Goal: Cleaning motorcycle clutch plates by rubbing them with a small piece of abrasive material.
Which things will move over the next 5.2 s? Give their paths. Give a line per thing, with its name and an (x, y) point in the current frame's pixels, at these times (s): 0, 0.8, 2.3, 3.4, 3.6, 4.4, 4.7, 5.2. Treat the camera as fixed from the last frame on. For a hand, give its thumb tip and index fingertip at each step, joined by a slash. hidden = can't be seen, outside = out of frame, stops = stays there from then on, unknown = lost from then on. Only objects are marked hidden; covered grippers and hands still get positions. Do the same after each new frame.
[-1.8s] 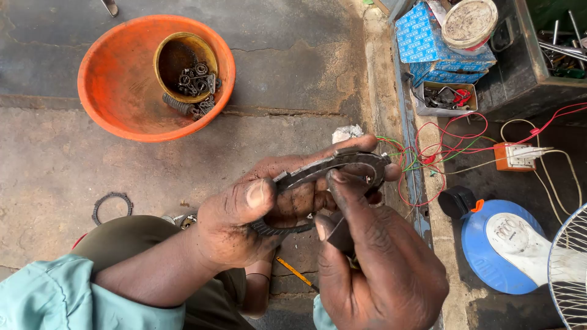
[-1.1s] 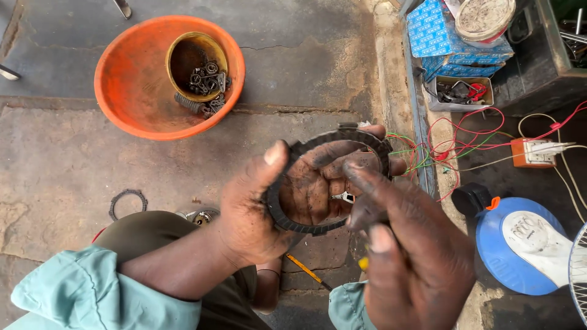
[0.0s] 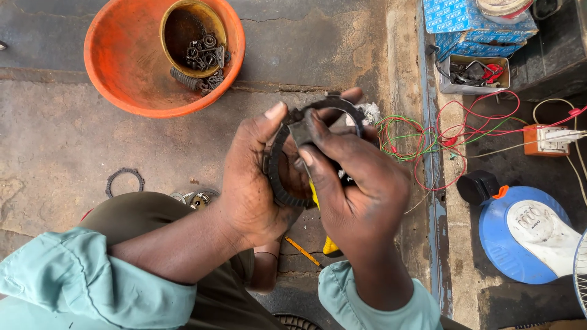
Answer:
black ring-shaped clutch plate: (314, 152) (312, 145) (312, 142) (325, 151) (333, 154) (353, 149) (384, 153) (414, 155)
small dark piece of sandpaper: (302, 133) (282, 142) (287, 140) (295, 158) (305, 156) (323, 153) (328, 156) (341, 165)
yellow utility knife: (320, 206) (316, 235) (308, 248) (336, 196) (342, 197) (369, 198) (379, 198) (391, 205)
left hand: (276, 101)/(351, 99) (272, 96)/(356, 94) (280, 91)/(346, 96) (283, 104)/(352, 117) (301, 101)/(370, 101) (339, 204)/(396, 88) (374, 171)/(393, 98) (404, 178)/(421, 96)
right hand: (308, 148)/(315, 124) (287, 158)/(293, 132) (291, 157)/(307, 133) (287, 182)/(313, 162) (299, 173)/(323, 155) (332, 178)/(348, 153) (333, 177)/(355, 153) (339, 185)/(369, 161)

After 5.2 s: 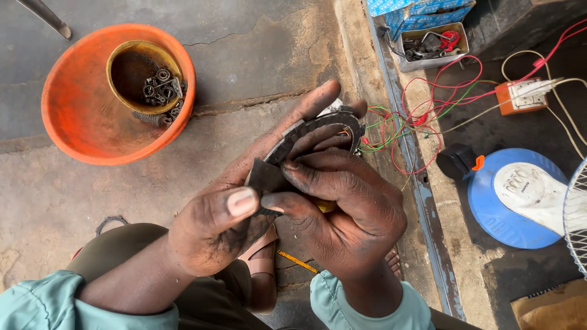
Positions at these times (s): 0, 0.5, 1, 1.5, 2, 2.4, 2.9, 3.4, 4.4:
black ring-shaped clutch plate: (307, 158) (276, 145) (268, 145) (262, 150) (256, 148) (258, 151) (249, 151) (252, 150) (247, 158)
small dark piece of sandpaper: (266, 177) (253, 161) (239, 156) (247, 148) (241, 160) (237, 157) (242, 156) stops
yellow utility knife: (324, 206) (308, 194) hidden hidden hidden hidden hidden hidden hidden
left hand: (242, 194)/(328, 94) (229, 124)/(273, 72) (253, 148)/(284, 103) (256, 157)/(271, 108) (255, 167)/(265, 104) (251, 157)/(271, 113) (251, 168)/(259, 109) (254, 161)/(260, 111) (249, 156)/(260, 118)
right hand: (270, 197)/(293, 168) (262, 165)/(266, 137) (258, 169)/(264, 145) (260, 166)/(270, 150) (253, 180)/(262, 160) (253, 174)/(262, 152) (253, 174)/(263, 155) (252, 169)/(261, 153) (256, 172)/(259, 154)

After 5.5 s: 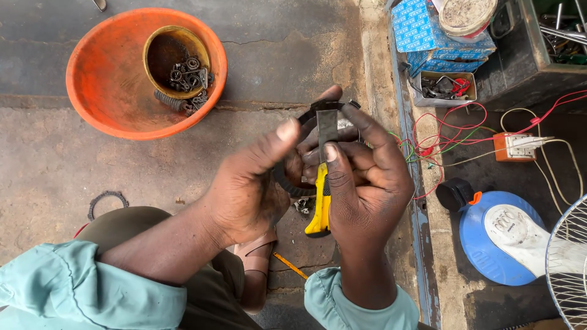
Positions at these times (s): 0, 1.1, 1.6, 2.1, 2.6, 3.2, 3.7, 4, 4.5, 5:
black ring-shaped clutch plate: (319, 148) (313, 144) (307, 144) (316, 149) (306, 142) (300, 142) (307, 147) (303, 139) (285, 120) (256, 100)
small dark piece of sandpaper: (327, 126) (318, 120) (297, 123) (320, 119) (302, 118) (264, 153) (295, 137) (309, 147) (358, 127) (301, 140)
yellow utility knife: (321, 194) (306, 198) (305, 201) (312, 200) (306, 202) (304, 202) (301, 203) (324, 203) (364, 170) (337, 190)
left hand: (287, 123)/(328, 99) (277, 112)/(329, 116) (261, 100)/(326, 91) (267, 118)/(319, 127) (268, 107)/(324, 98) (262, 102)/(320, 111) (270, 107)/(327, 115) (241, 89)/(335, 106) (216, 64)/(320, 82) (181, 62)/(286, 53)
right hand: (330, 146)/(349, 115) (316, 142)/(330, 110) (303, 143)/(310, 114) (321, 141)/(333, 110) (304, 141)/(313, 113) (280, 163)/(276, 146) (300, 156)/(314, 123) (319, 163)/(329, 136) (365, 134)/(374, 121) (311, 150)/(314, 130)

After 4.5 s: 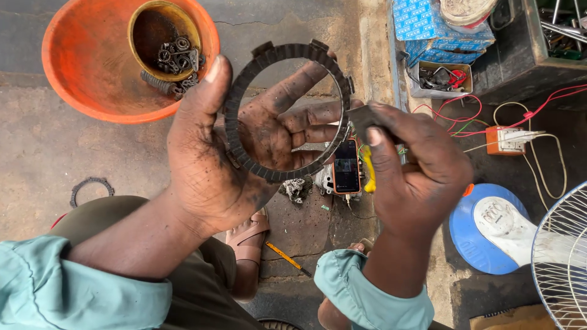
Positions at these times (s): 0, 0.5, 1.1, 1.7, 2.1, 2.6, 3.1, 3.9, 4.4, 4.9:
black ring-shaped clutch plate: (287, 112) (257, 89) (255, 90) (261, 107) (242, 90) (311, 158) (314, 189) (328, 135) (332, 154) (322, 150)
small dark piece of sandpaper: (364, 121) (303, 134) (284, 147) (290, 137) (299, 121) (354, 125) (350, 135) (383, 111) (391, 109) (437, 119)
yellow utility knife: (369, 167) (340, 188) (292, 225) (295, 191) (296, 190) (385, 153) (388, 162) (381, 181) (384, 177) (394, 200)
left hand: (213, 46)/(326, 71) (173, 41)/(290, 38) (171, 47)/(289, 35) (244, 138)/(259, 21) (218, 112)/(256, 40) (296, 129)/(315, 64) (300, 198)/(367, 168) (294, 116)/(343, 96) (292, 119)/(371, 108) (276, 90)/(372, 95)
right hand: (370, 129)/(381, 115) (313, 144)/(318, 124) (292, 165)/(298, 153) (296, 148)/(304, 134) (303, 134)/(301, 124) (356, 135)/(356, 129) (369, 139)/(372, 135) (387, 118)/(393, 108) (398, 116)/(405, 110) (439, 130)/(443, 124)

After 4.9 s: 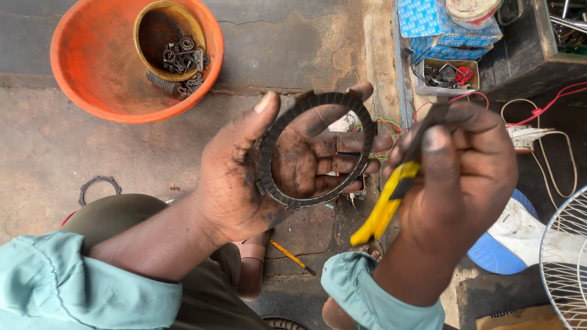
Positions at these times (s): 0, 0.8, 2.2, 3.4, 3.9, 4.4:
black ring-shaped clutch plate: (316, 149) (318, 164) (317, 164) (309, 164) (310, 170) (301, 166)
small dark piece of sandpaper: (435, 117) (349, 125) (336, 120) (319, 126) (329, 123) (320, 120)
yellow utility knife: (391, 200) (323, 202) (312, 207) (307, 212) (310, 213) (316, 209)
left hand: (268, 89)/(369, 93) (295, 107)/(359, 127) (295, 122)/(338, 132) (295, 110)/(352, 109) (301, 122)/(337, 140) (293, 118)/(322, 144)
right hand: (436, 130)/(441, 123) (351, 138)/(368, 121) (338, 131)/(348, 111) (321, 139)/(333, 120) (329, 139)/(340, 125) (324, 134)/(331, 123)

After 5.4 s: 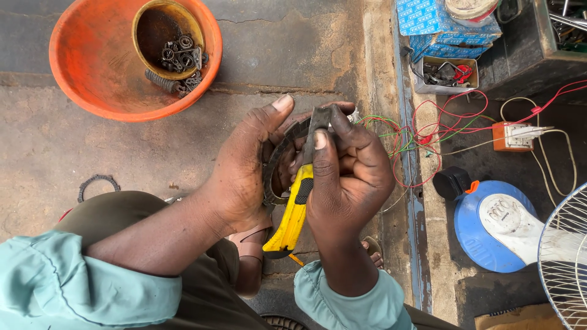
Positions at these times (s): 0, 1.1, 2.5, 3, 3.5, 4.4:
black ring-shaped clutch plate: (305, 158) (303, 164) (296, 157) (305, 157) (302, 154) (292, 154)
small dark piece of sandpaper: (320, 121) (314, 121) (291, 123) (304, 134) (304, 132) (281, 135)
left hand: (281, 102)/(331, 119) (277, 105)/(326, 135) (261, 94)/(327, 105) (266, 91)/(345, 105) (266, 91)/(338, 102) (249, 78)/(329, 106)
right hand: (322, 137)/(330, 118) (315, 139)/(327, 121) (295, 140)/(302, 122) (310, 147)/(319, 135) (307, 144)/(319, 121) (287, 147)/(293, 132)

